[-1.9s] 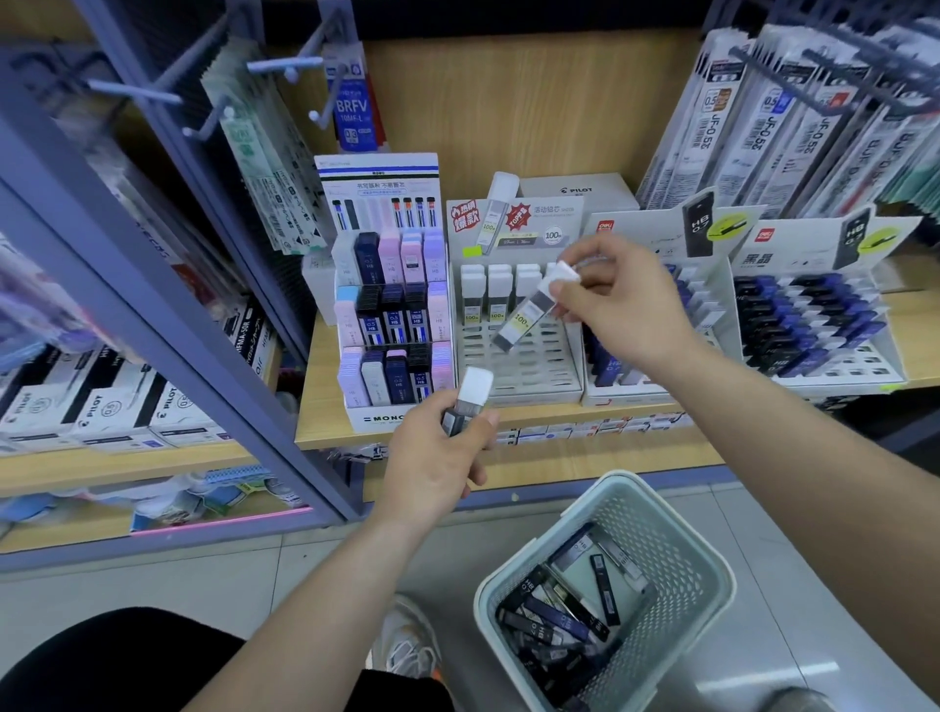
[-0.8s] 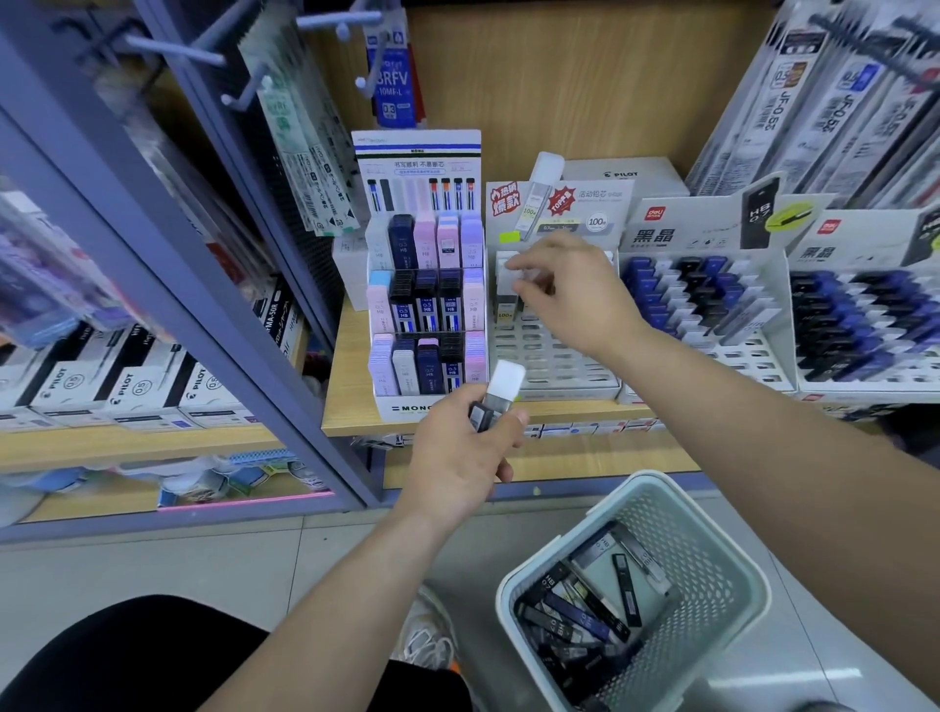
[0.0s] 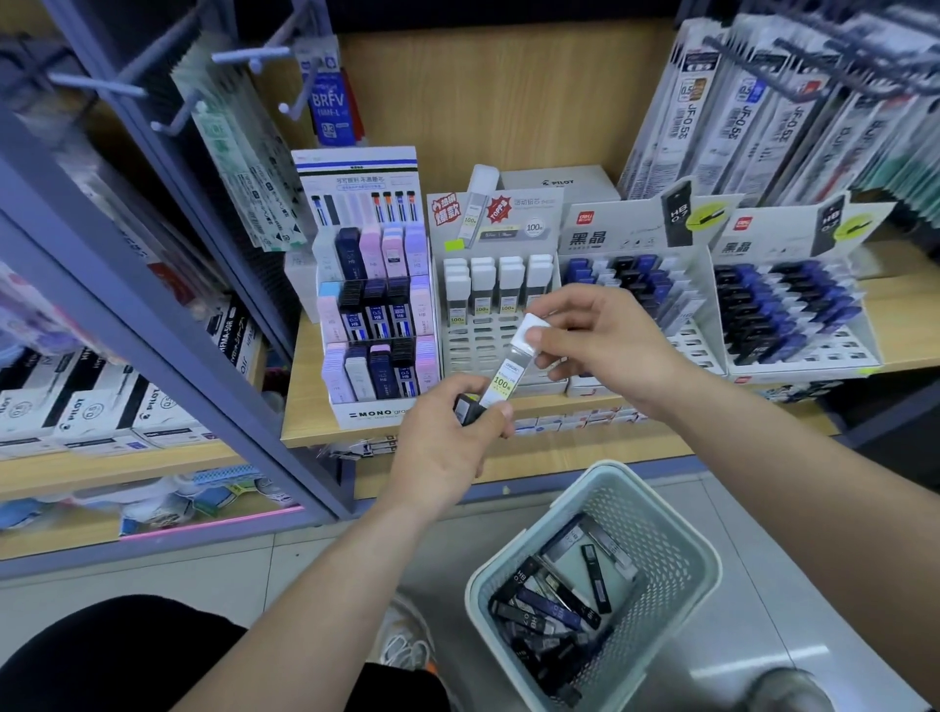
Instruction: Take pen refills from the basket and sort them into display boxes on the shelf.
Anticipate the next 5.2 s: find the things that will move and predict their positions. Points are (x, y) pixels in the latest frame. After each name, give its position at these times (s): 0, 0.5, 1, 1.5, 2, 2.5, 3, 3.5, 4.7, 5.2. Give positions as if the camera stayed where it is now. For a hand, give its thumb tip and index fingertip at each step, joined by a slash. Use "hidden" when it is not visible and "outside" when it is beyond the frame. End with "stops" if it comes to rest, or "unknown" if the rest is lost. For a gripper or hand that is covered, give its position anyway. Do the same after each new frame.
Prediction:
white-capped lead refill case: (511, 363) (515, 287) (491, 293) (483, 298) stops
black lead refill case: (467, 410) (448, 412) (456, 444) (458, 403) (485, 417) (558, 382) (661, 374) (693, 319) (638, 328) (638, 328)
left hand: (504, 398)/(500, 385) (465, 414)/(473, 396) (468, 411)/(464, 399) (459, 420)/(481, 392) (491, 417)/(497, 380) (545, 394)/(535, 371) (638, 397)/(643, 407) (608, 399)/(597, 362) (624, 445)/(620, 416) (586, 620)/(582, 573)
right hand: (532, 335)/(528, 318) (529, 270)/(527, 259) (503, 278)/(490, 260) (491, 290)/(478, 273) (480, 383)/(484, 378) (602, 364)/(599, 376) (698, 353)/(694, 352) (720, 303)/(728, 291) (712, 352)/(707, 338) (684, 536)/(697, 514)

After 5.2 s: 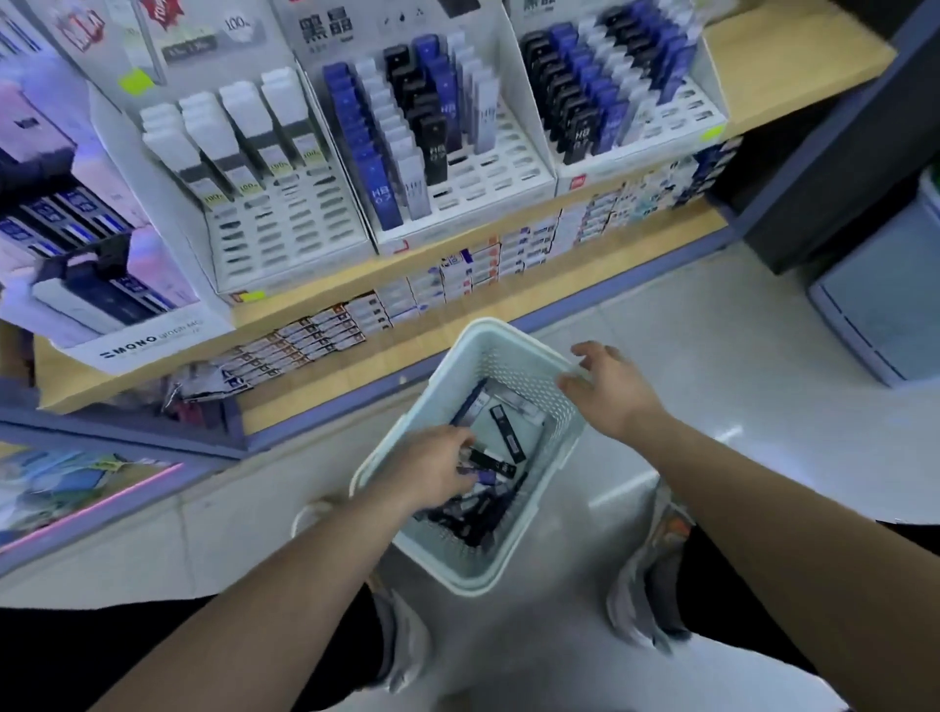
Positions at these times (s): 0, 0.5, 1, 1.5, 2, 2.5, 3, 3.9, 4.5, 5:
pale green plastic basket: (477, 455) (485, 430) (486, 427) (485, 430) (485, 432) stops
white-capped lead refill case: hidden hidden hidden hidden hidden (505, 379) (512, 330) (509, 243) (272, 144) (274, 143)
blue lead refill case: hidden hidden hidden hidden (501, 438) (495, 420) (485, 425) (418, 350) (242, 344) (239, 329)
black lead refill case: hidden hidden hidden hidden (506, 424) (486, 376) (472, 324) (400, 273) (189, 277) (184, 268)
left hand: (481, 480)/(477, 438) (502, 477)/(492, 415) (504, 476)/(492, 443) (499, 477)/(485, 451) (510, 449)/(491, 430) (519, 382)/(501, 401) (507, 360)/(521, 379) (425, 289)/(435, 307) (241, 279)/(254, 309) (224, 263)/(249, 293)
right hand: (559, 375)/(574, 349) (556, 334)/(556, 333) (557, 332)/(558, 335) (555, 333)/(556, 337) (555, 332)/(558, 335) (555, 343)/(550, 349) (501, 333)/(520, 350) (532, 195)/(538, 169) (263, 128)/(257, 111) (266, 113)/(248, 94)

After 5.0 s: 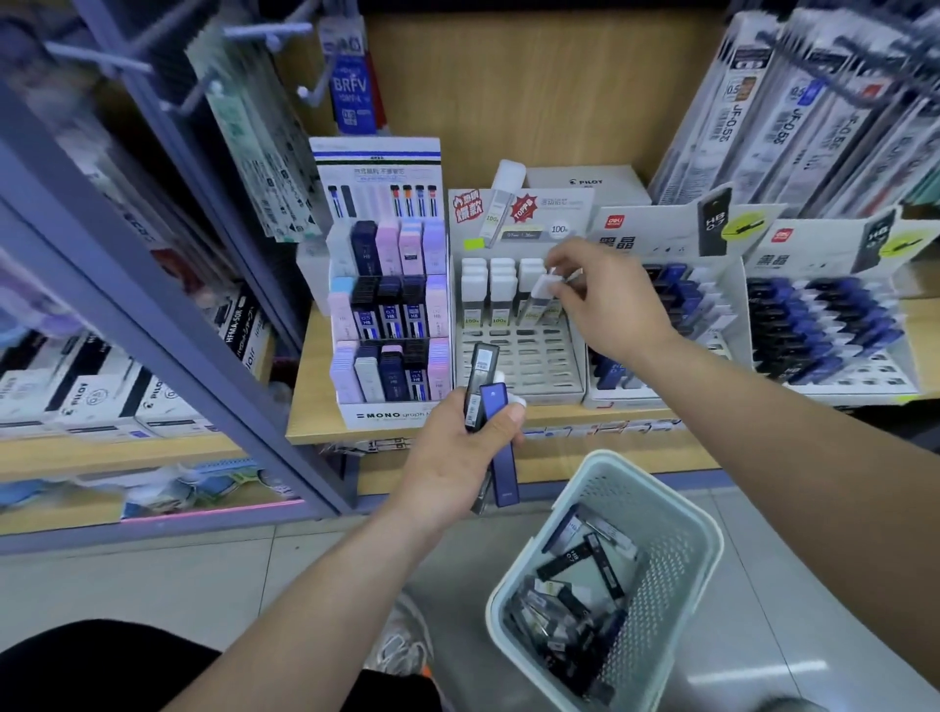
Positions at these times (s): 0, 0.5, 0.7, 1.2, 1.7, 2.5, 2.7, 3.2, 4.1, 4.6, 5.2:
blue lead refill case: (501, 445) (506, 442) (511, 438) (620, 445) (703, 429) (792, 381) (782, 346) (708, 317) hidden hidden hidden
black lead refill case: (479, 385) (484, 384) (488, 377) (588, 377) (665, 388) (670, 414) (658, 397) (628, 388) (628, 376) (655, 375) (709, 382)
white-capped lead refill case: hidden hidden hidden hidden hidden (679, 432) (667, 413) (639, 401) (638, 389) (640, 389) (653, 361)
left hand: (518, 395)/(511, 416) (525, 393)/(517, 408) (529, 388)/(524, 416) (645, 391)/(624, 400) (694, 407)/(684, 430) (681, 444)/(669, 452) (676, 426)/(663, 428) (641, 413)/(630, 420) (642, 400)/(635, 401) (655, 400)/(645, 397) (679, 372)/(663, 373)
right hand: (555, 285)/(547, 269) (544, 294)/(530, 275) (556, 307)/(543, 288) (613, 480)/(642, 435) (729, 465)/(711, 455) (795, 362)/(775, 304) (786, 324)/(778, 284) (706, 321)/(720, 304) (696, 304)/(689, 311) (692, 337)/(693, 347) (725, 357)/(726, 364)

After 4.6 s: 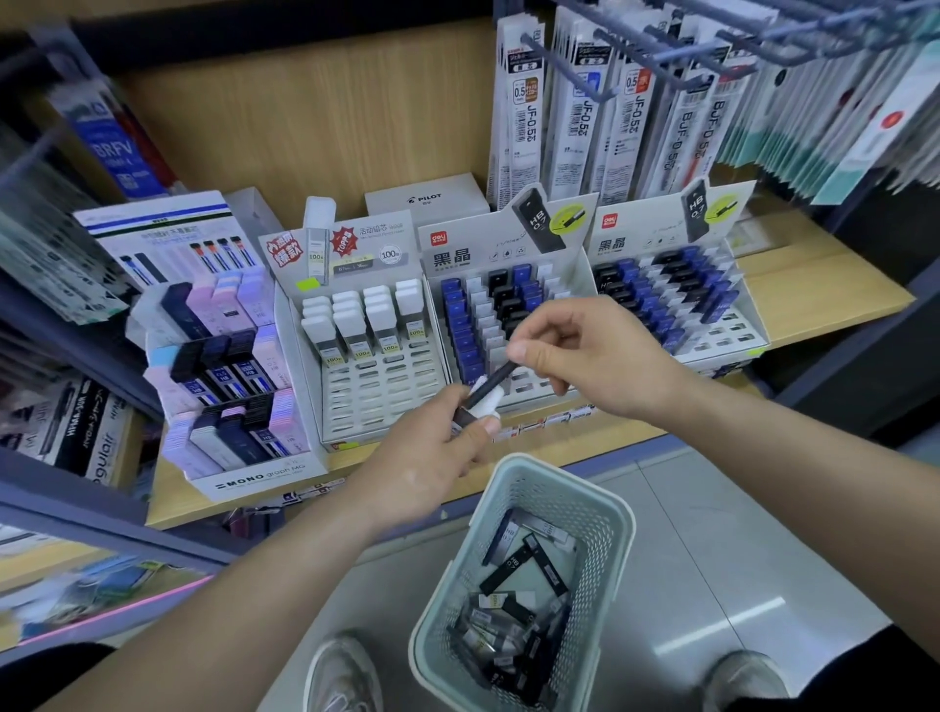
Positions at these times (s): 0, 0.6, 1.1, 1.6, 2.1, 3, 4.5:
black lead refill case: (488, 389) (542, 386) (622, 392) (732, 297) (714, 302) hidden hidden
white-capped lead refill case: (483, 404) (483, 375) (578, 372) (610, 356) (594, 361) (593, 340) (413, 316)
white-capped lead refill case: hidden hidden hidden hidden hidden (553, 375) (308, 383)
left hand: (495, 413)/(493, 409) (506, 383)/(498, 385) (604, 387)/(596, 379) (639, 366)/(636, 374) (627, 370)/(627, 363) (604, 378)/(598, 329) (303, 409)/(302, 370)
right hand: (507, 347)/(514, 356) (551, 358)/(554, 364) (631, 357)/(633, 341) (744, 288)/(742, 280) (723, 306)/(715, 300) (620, 323)/(623, 312) (411, 303)/(400, 290)

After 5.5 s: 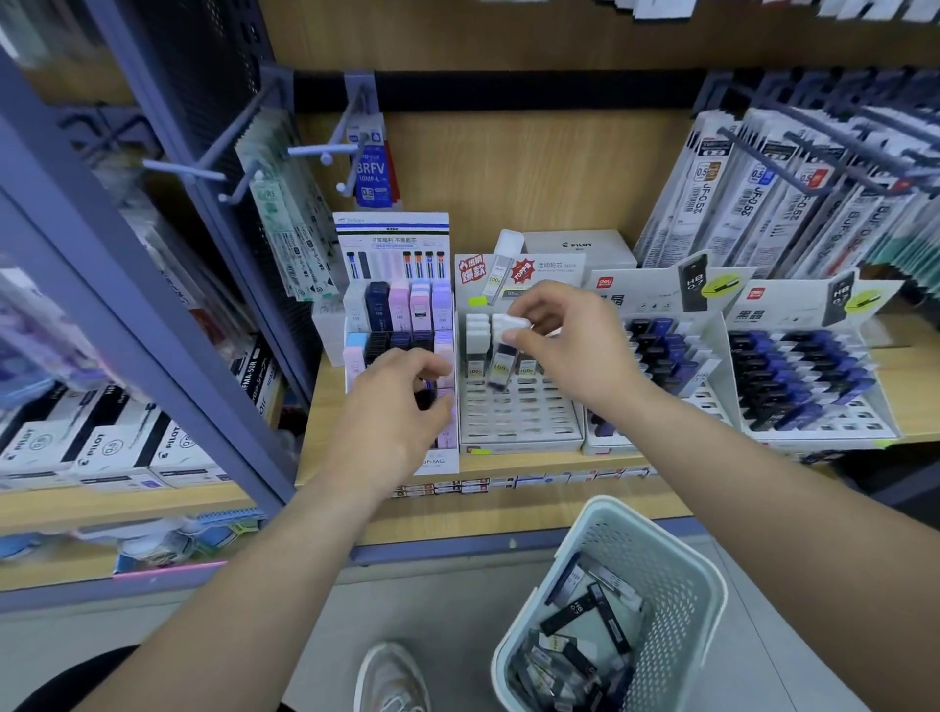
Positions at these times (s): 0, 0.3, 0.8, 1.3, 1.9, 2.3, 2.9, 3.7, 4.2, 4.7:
pale green plastic basket: (609, 612) (609, 612) (609, 612) (609, 612) (609, 612) (641, 634) (648, 628) stops
white-capped lead refill case: (505, 351) (487, 358) (481, 362) stops
left hand: (446, 393)/(448, 367) (442, 409)/(441, 382) (445, 409)/(442, 382) (478, 411)/(476, 384) (609, 624)/(601, 595) (633, 694)/(619, 619) outside/(627, 657) outside/(627, 677) outside/(621, 686) outside/(611, 682)
right hand: (506, 333)/(511, 321) (495, 344)/(495, 339) (489, 344)/(482, 339) (538, 387)/(537, 371) (697, 627)/(715, 596) (708, 605)/(726, 553) (715, 615)/(721, 598) (714, 615)/(714, 604) stops

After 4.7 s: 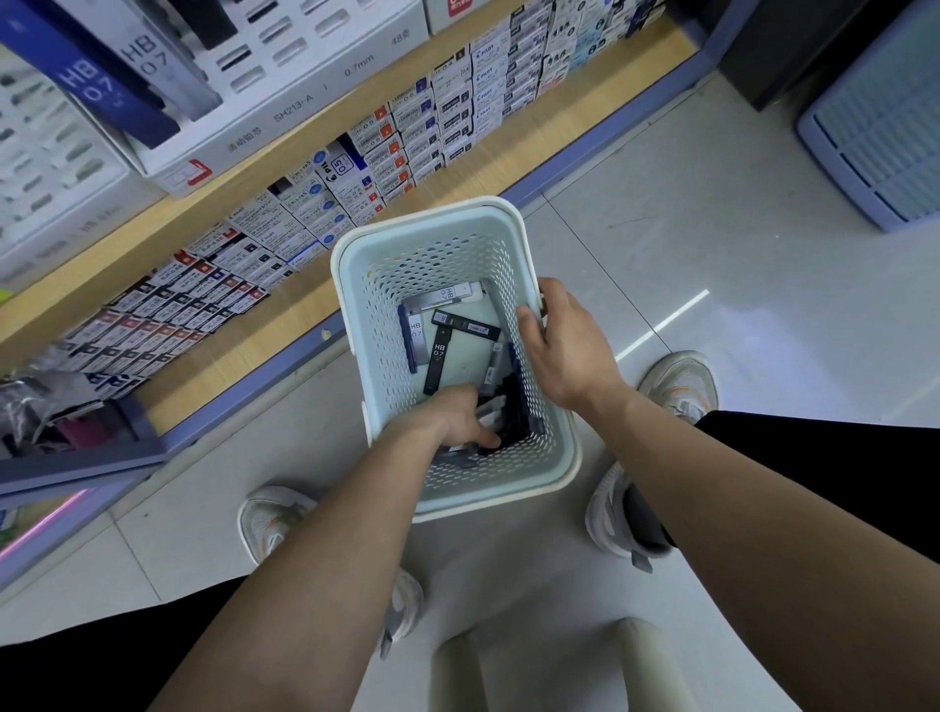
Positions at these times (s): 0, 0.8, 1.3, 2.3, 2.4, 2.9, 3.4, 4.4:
pale green plastic basket: (454, 357) (464, 383) stops
grey lead refill case: hidden hidden (438, 286) (351, 112) (330, 106) outside outside hidden
white-capped lead refill case: hidden (468, 362) (365, 265) (277, 153) (274, 152) outside outside outside
bunch of lead refill cases: (489, 411) (447, 393) (342, 377) (261, 307) (255, 308) outside outside outside
left hand: (502, 444)/(476, 400) (499, 391)/(463, 363) (418, 338)/(411, 293) (342, 258)/(294, 192) (343, 254)/(288, 191) (61, 131)/outside (38, 77)/outside (62, 76)/outside
right hand: (523, 302)/(528, 293) (523, 302)/(545, 265) (429, 229)/(434, 177) (330, 54)/outside (320, 52)/outside outside outside outside

